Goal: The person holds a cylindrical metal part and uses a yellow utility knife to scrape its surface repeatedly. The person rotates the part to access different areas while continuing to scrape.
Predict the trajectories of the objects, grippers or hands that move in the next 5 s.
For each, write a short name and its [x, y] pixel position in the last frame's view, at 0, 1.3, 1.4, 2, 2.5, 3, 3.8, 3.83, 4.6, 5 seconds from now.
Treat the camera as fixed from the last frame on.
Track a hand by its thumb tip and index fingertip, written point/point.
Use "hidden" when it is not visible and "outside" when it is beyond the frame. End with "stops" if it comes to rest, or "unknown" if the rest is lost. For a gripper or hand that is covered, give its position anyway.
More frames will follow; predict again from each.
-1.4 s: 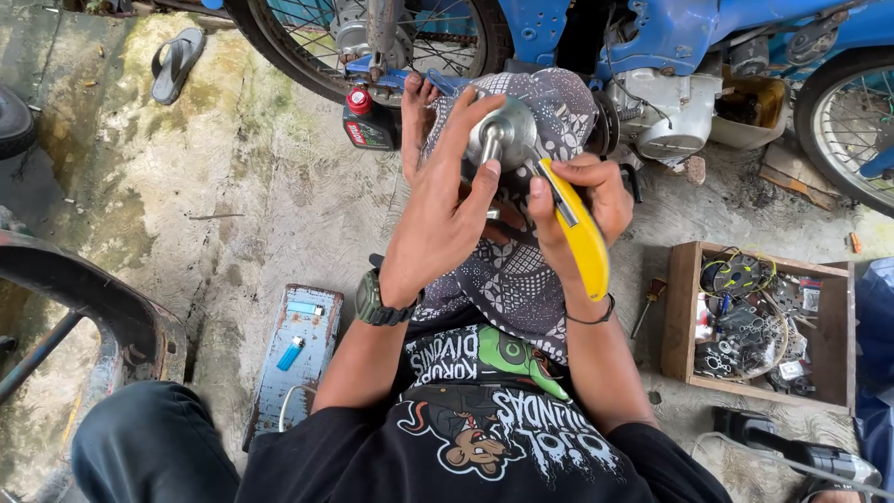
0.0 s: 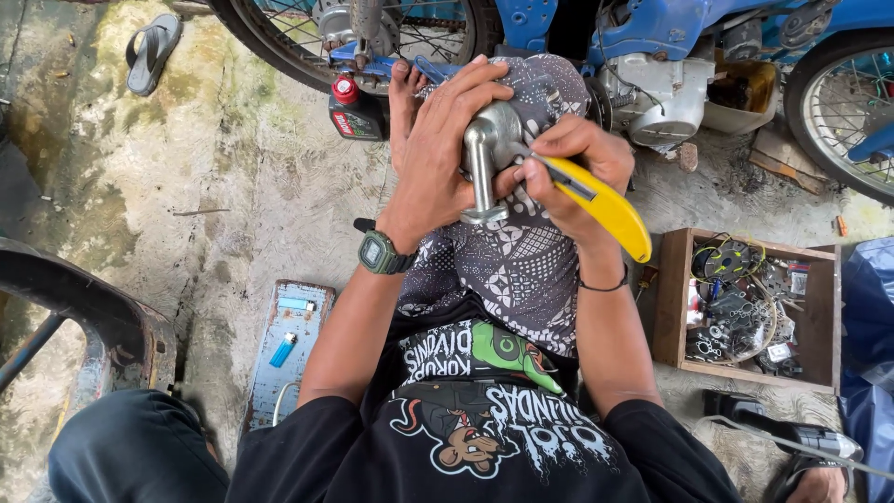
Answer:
round silver metal part with bent pipe and flange: [489, 145] [483, 154] [479, 154] [468, 157] [479, 155] [485, 149] [489, 146] [489, 149] [489, 150] [479, 154]
yellow utility knife: [598, 200] [579, 232] [577, 229] [559, 248] [558, 250] [571, 234] [560, 241] [560, 245] [578, 223] [583, 219]
left hand: [531, 170]/[513, 93] [501, 225]/[513, 110] [489, 222]/[507, 116] [475, 229]/[495, 126] [487, 229]/[503, 125] [501, 232]/[512, 118] [505, 227]/[509, 113] [504, 227]/[510, 113] [510, 188]/[513, 103] [486, 190]/[498, 103]
right hand: [526, 157]/[540, 159] [524, 179]/[534, 186] [526, 174]/[541, 178] [499, 196]/[517, 202] [493, 192]/[513, 203] [511, 177]/[525, 186] [502, 185]/[524, 193] [502, 187]/[523, 193] [520, 170]/[535, 174] [524, 168]/[537, 169]

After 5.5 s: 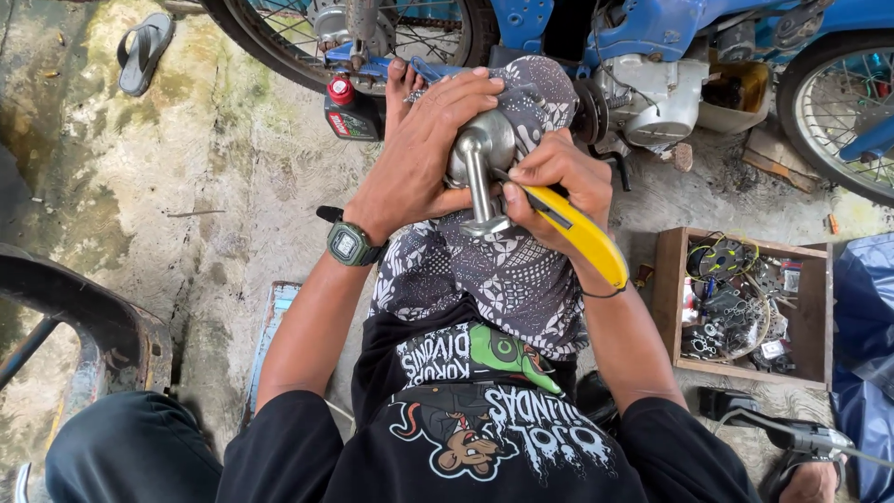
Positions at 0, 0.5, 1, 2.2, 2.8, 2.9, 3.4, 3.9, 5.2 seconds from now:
round silver metal part with bent pipe and flange: [481, 151] [481, 152] [482, 154] [480, 138] [478, 139] [481, 139] [501, 134] [515, 125] [518, 128]
yellow utility knife: [576, 231] [577, 234] [573, 236] [597, 213] [586, 219] [591, 219] [612, 218] [625, 206] [627, 204]
left hand: [503, 193]/[497, 105] [491, 187]/[492, 107] [491, 189]/[493, 106] [476, 178]/[513, 108] [449, 173]/[507, 115] [462, 173]/[508, 116] [476, 174]/[531, 112] [494, 152]/[544, 99] [492, 156]/[545, 104]
right hand: [506, 180]/[520, 186] [507, 188]/[520, 189] [505, 186]/[519, 189] [527, 167]/[542, 163] [512, 162]/[532, 165] [514, 162]/[533, 166] [522, 169]/[536, 175] [532, 154]/[552, 161] [537, 151]/[556, 157]

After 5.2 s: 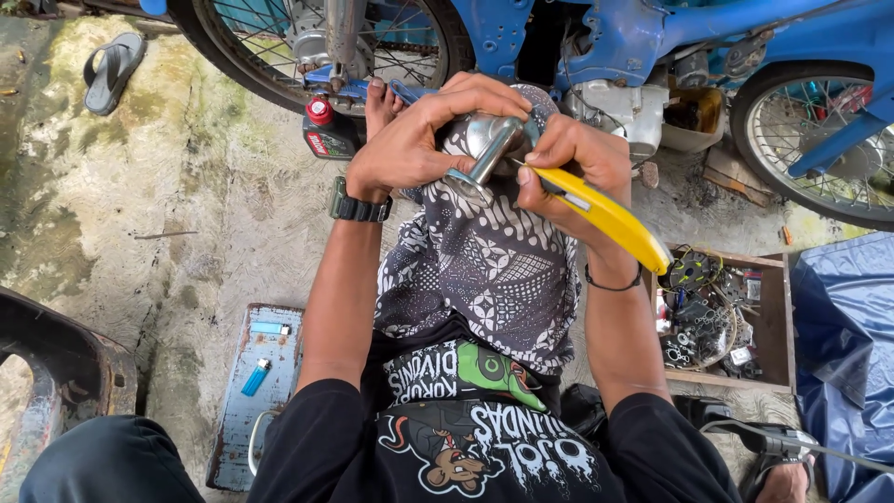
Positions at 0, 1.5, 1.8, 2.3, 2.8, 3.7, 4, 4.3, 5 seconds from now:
round silver metal part with bent pipe and flange: [499, 142] [482, 165] [470, 166] [477, 165] stops
yellow utility knife: [605, 214] [567, 259] [556, 261] [555, 259] [567, 246] [568, 247] [569, 244] [569, 247] [574, 235]
left hand: [475, 170]/[524, 120] [484, 192]/[504, 153] [460, 197]/[446, 158] [434, 183]/[474, 137] [414, 174]/[478, 134] [472, 201]/[475, 145] [475, 196]/[476, 143] stops
right hand: [518, 164]/[536, 170] [506, 203]/[524, 213] [495, 209]/[513, 216] [490, 206]/[507, 211] [504, 190]/[521, 196] [504, 190]/[523, 203] [507, 185]/[525, 198] [505, 188]/[523, 204] [512, 178]/[528, 192]

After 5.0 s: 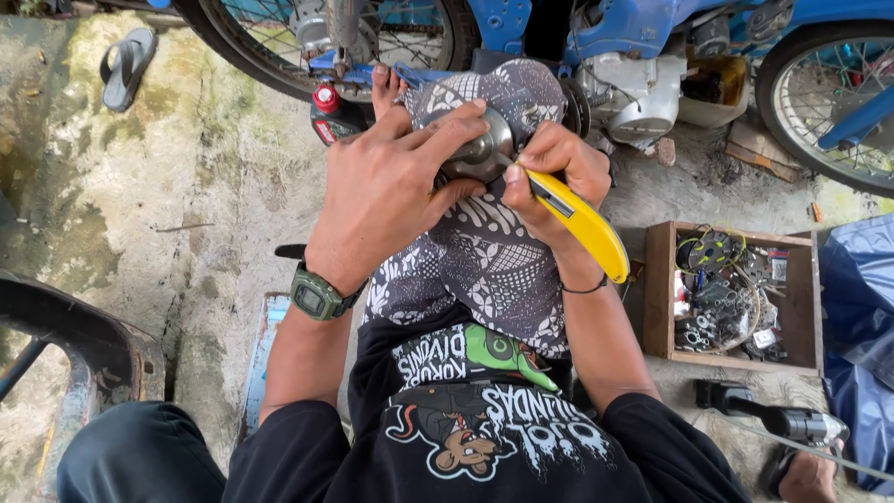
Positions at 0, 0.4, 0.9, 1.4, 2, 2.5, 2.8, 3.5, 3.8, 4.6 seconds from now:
round silver metal part with bent pipe and flange: [478, 148] [476, 148] [475, 149] [475, 149] [468, 152] [466, 149] [466, 148] [462, 149] [459, 149] [454, 148]
yellow utility knife: [578, 219] [584, 208] [608, 176] [597, 179] [583, 194] [579, 206] [579, 207] [577, 200] [579, 202] [574, 208]
left hand: [479, 181]/[477, 128] [480, 183]/[478, 124] [485, 196]/[479, 129] [477, 182]/[474, 105] stops
right hand: [513, 162]/[531, 176] [515, 155]/[534, 164] [545, 144]/[549, 132] [528, 151]/[533, 136] [511, 153]/[525, 155] [508, 164]/[519, 169] [508, 166]/[519, 171] [511, 157]/[526, 156] [510, 157]/[527, 160] [503, 168]/[517, 174]

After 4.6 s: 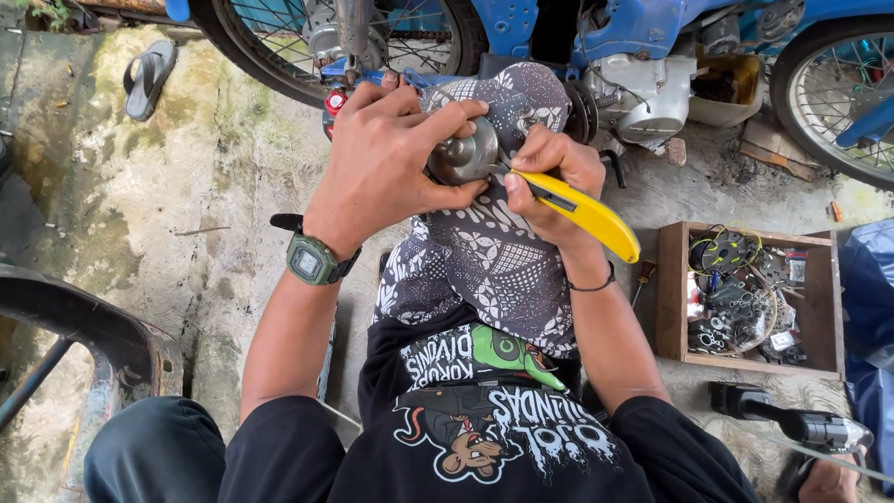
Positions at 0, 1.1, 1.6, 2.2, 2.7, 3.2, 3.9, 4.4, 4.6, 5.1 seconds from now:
round silver metal part with bent pipe and flange: [461, 152] [461, 155] [461, 153] [456, 150] [452, 148] [468, 144] [483, 144] [492, 144] stops
yellow utility knife: [580, 210] [585, 191] [584, 207] [581, 204] [586, 207] [583, 216] [585, 211] [578, 228] [569, 237] [569, 239]
left hand: [479, 173]/[481, 110] [479, 182]/[483, 112] [482, 179]/[479, 110] [499, 173]/[405, 97] [473, 162]/[405, 102] [482, 95]/[453, 75] [472, 93]/[457, 75] [475, 93]/[460, 74] stops
right hand: [509, 171]/[523, 177] [514, 148]/[531, 152] [508, 166]/[524, 174] [523, 165]/[538, 144] [529, 171]/[540, 163] [523, 171]/[530, 172] [521, 159]/[536, 166] [520, 168]/[540, 183] [511, 177]/[531, 194] [513, 178]/[532, 195]

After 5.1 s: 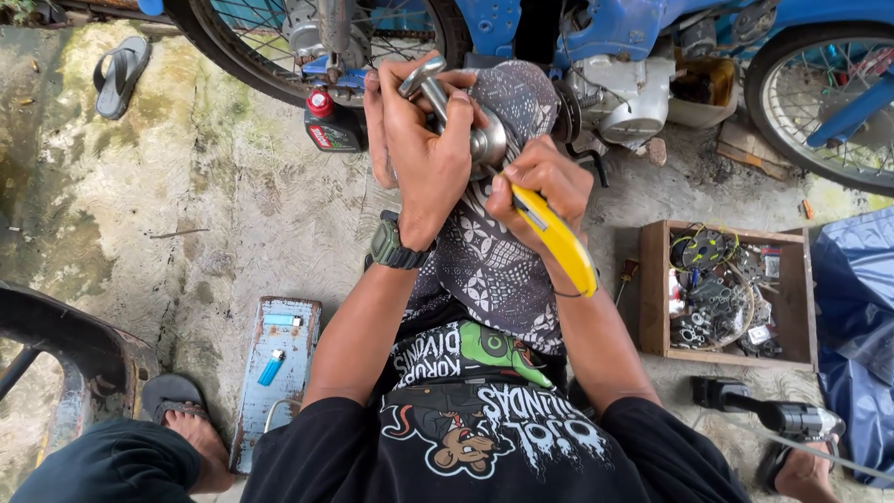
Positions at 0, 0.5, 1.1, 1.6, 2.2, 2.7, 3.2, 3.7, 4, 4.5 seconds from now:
left hand: [458, 94]/[439, 72] [454, 91]/[436, 73] [468, 91]/[429, 93] [464, 88]/[423, 78] [453, 84]/[411, 85] [447, 103]/[417, 86] [476, 111]/[512, 109] [461, 105]/[491, 116] [458, 108]/[486, 116] [451, 106]/[483, 116]

